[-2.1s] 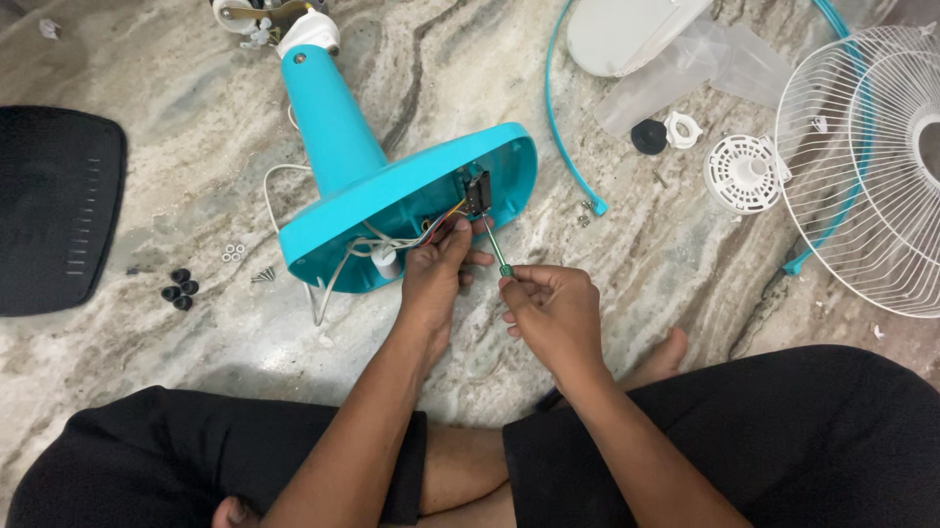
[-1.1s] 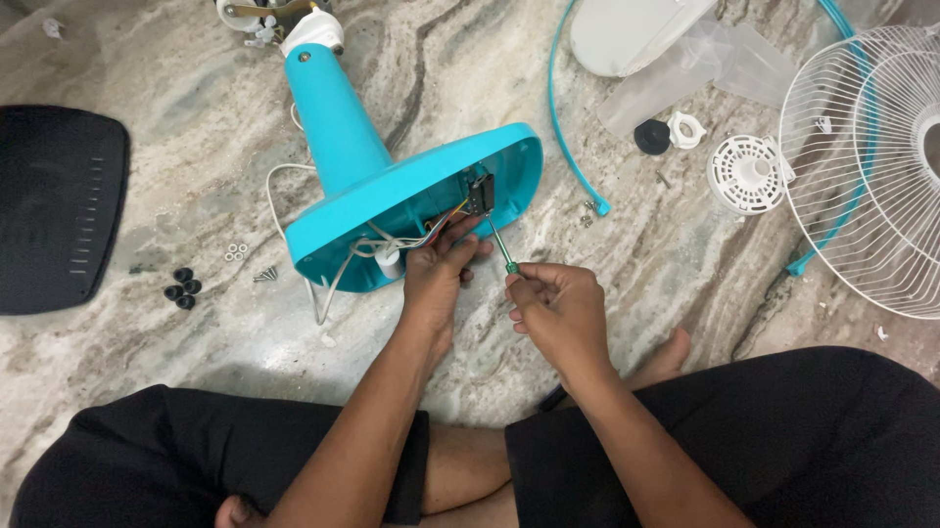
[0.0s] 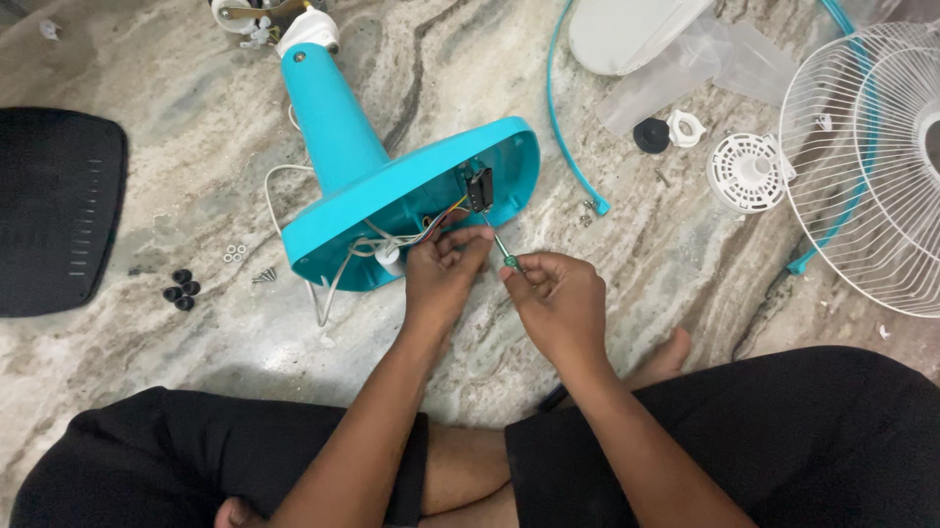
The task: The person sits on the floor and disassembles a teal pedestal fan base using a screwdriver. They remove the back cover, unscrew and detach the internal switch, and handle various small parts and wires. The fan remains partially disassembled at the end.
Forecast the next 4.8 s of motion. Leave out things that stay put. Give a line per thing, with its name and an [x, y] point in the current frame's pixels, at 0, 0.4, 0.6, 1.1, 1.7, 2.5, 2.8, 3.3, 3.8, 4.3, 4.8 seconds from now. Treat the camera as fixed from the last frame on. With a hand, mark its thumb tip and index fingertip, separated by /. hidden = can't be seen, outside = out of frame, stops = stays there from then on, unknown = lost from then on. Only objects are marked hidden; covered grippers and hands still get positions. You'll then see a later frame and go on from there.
teal fan base: [391, 188] [368, 191] [374, 192] [375, 190] [374, 188] stops
black switch block with wires: [480, 189] [458, 195] [464, 196] [465, 194] [464, 192] stops
left hand: [487, 232]/[471, 209] [441, 213]/[459, 212] [439, 211]/[462, 213] [448, 210]/[463, 205] [478, 239]/[463, 202] [470, 240]/[459, 205] [484, 234]/[461, 215] [470, 241]/[460, 211] [462, 255]/[455, 209] [465, 244]/[453, 206] [455, 209]/[449, 197]
right hand: [505, 271]/[511, 266] [506, 273]/[511, 270] [503, 276]/[506, 272] [502, 278]/[507, 273] [501, 276]/[503, 274] [496, 273]/[499, 268] [492, 272]/[499, 269] [501, 282]/[487, 295] [489, 280]/[501, 284] [500, 275]/[492, 259] [508, 265]/[494, 265]

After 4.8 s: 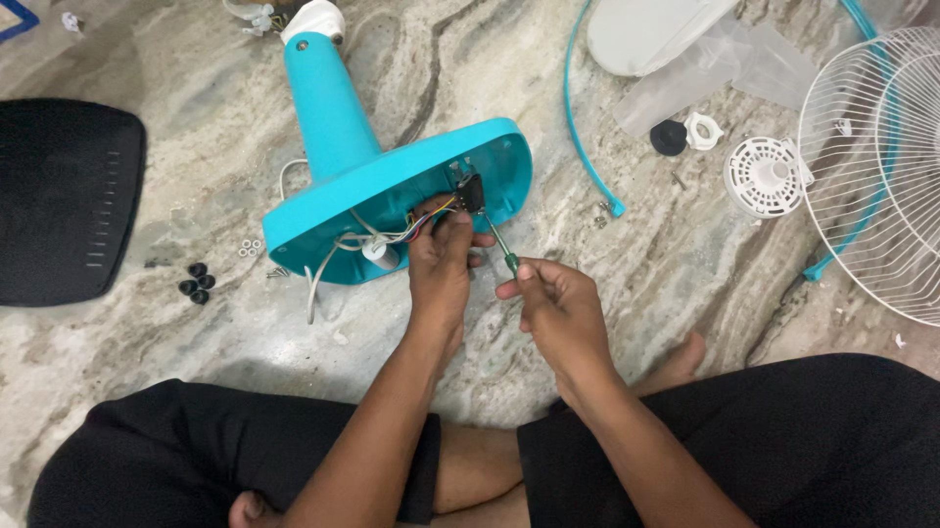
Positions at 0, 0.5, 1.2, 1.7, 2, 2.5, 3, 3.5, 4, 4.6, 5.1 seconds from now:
right hand: [518, 268]/[503, 267] [507, 286]/[495, 274] [499, 284]/[491, 275] [495, 278]/[488, 269] [503, 279]/[511, 257] [518, 274]/[518, 247] [500, 279]/[503, 262] [504, 268]/[507, 248] [508, 276]/[496, 262] [493, 274]/[495, 254] [487, 271]/[488, 261]

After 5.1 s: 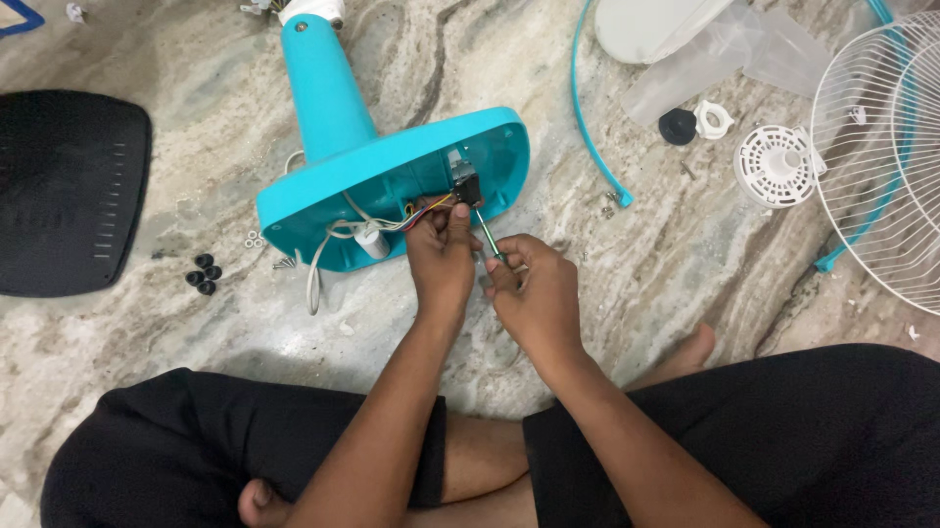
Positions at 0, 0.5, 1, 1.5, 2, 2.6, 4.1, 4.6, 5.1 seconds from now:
right hand: [491, 260]/[491, 250] [498, 270]/[486, 286] [493, 270]/[491, 261] [509, 259]/[500, 235] [510, 278]/[496, 230] [508, 263]/[497, 238] [517, 252]/[501, 227] [514, 253]/[504, 236] [513, 255]/[512, 241]

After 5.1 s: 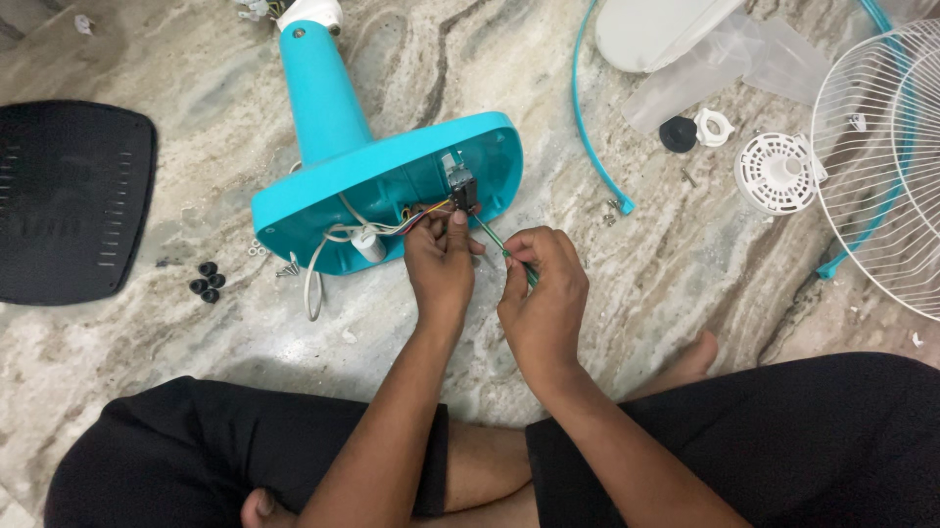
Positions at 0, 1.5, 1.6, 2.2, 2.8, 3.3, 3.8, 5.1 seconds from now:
green-handled screwdriver: [505, 251] [485, 264] [485, 265] [487, 262] [493, 259] [497, 257] stops
right hand: [516, 262]/[514, 248] [484, 287]/[482, 296] [493, 290]/[490, 298] [483, 286]/[484, 286] [490, 271]/[503, 266] [495, 269]/[499, 251] [505, 268]/[497, 245] [488, 259]/[503, 248]

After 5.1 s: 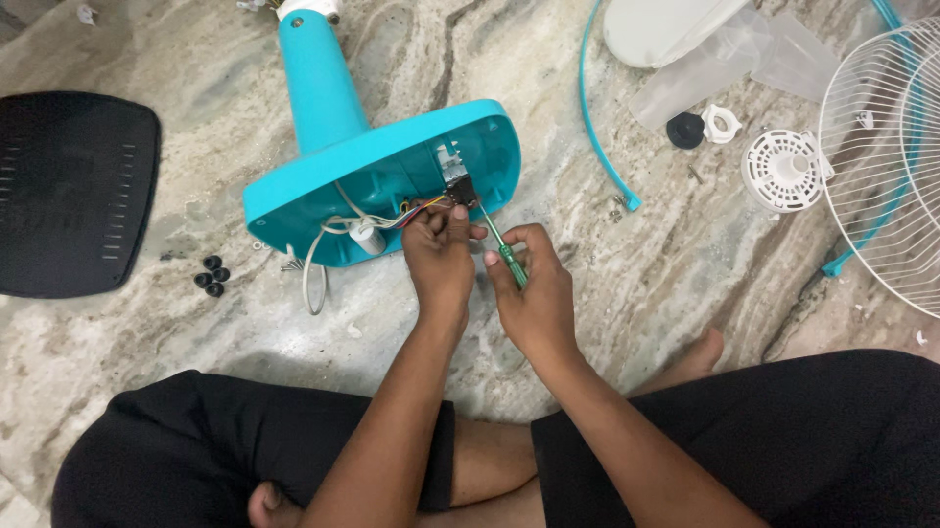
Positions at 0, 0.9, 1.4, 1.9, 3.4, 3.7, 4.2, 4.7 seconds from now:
green-handled screwdriver: [504, 248] [498, 251] [495, 250] [495, 257] [524, 233] [509, 256] [519, 272] [518, 276]
black switch block with wires: [460, 188] [460, 188] [461, 189] [460, 190] [475, 204] [483, 227] [485, 229] [490, 235]
left hand: [463, 207]/[461, 210] [463, 206]/[460, 205] [462, 206]/[464, 208] [465, 206]/[464, 206] [483, 241]/[471, 227] [487, 268]/[476, 249] [482, 275]/[473, 253] [481, 277]/[474, 257]
right hand: [492, 256]/[506, 245] [503, 256]/[493, 252] [502, 258]/[488, 255] [487, 269]/[497, 248] [512, 240]/[514, 214] [495, 246]/[499, 232] [498, 279]/[498, 265] [496, 287]/[499, 275]

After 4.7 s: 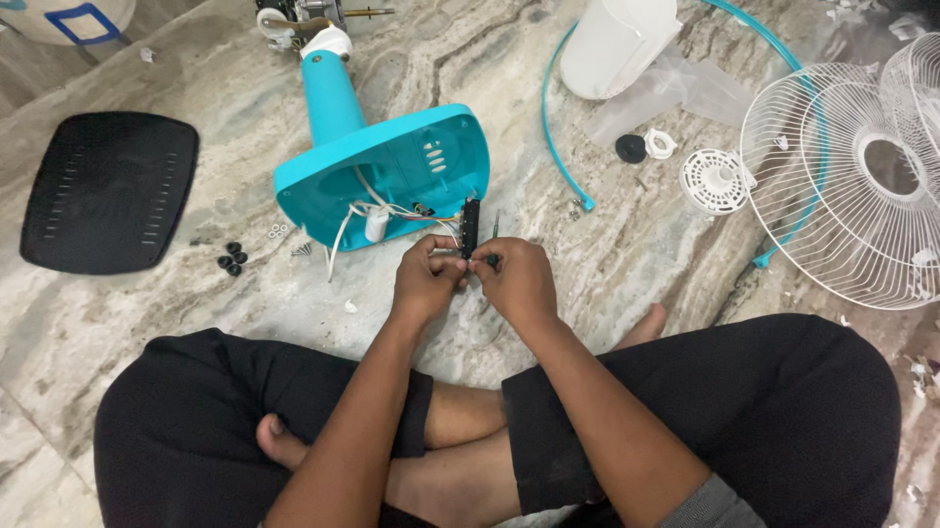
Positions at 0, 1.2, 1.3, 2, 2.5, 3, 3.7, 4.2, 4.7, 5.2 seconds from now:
green-handled screwdriver: [492, 257] [507, 257] [538, 242] [588, 245] [563, 234] [532, 244] [548, 235] [652, 244] [652, 259] [693, 221]
left hand: [463, 263]/[457, 247] [466, 262]/[456, 246] [467, 263]/[455, 247] [463, 265]/[450, 251] [456, 261]/[443, 247] [446, 255]/[432, 242] [464, 248]/[451, 248] [532, 275]/[527, 270] [642, 266]/[638, 264] [696, 209]/[696, 218]
right hand: [473, 265]/[477, 255] [488, 262]/[493, 258] [521, 248]/[522, 243] [572, 253]/[572, 248] [554, 238]/[545, 229] [521, 253]/[518, 244] [547, 253]/[550, 221] [645, 267]/[639, 241] [641, 283]/[664, 252] [915, 429]/[923, 424]

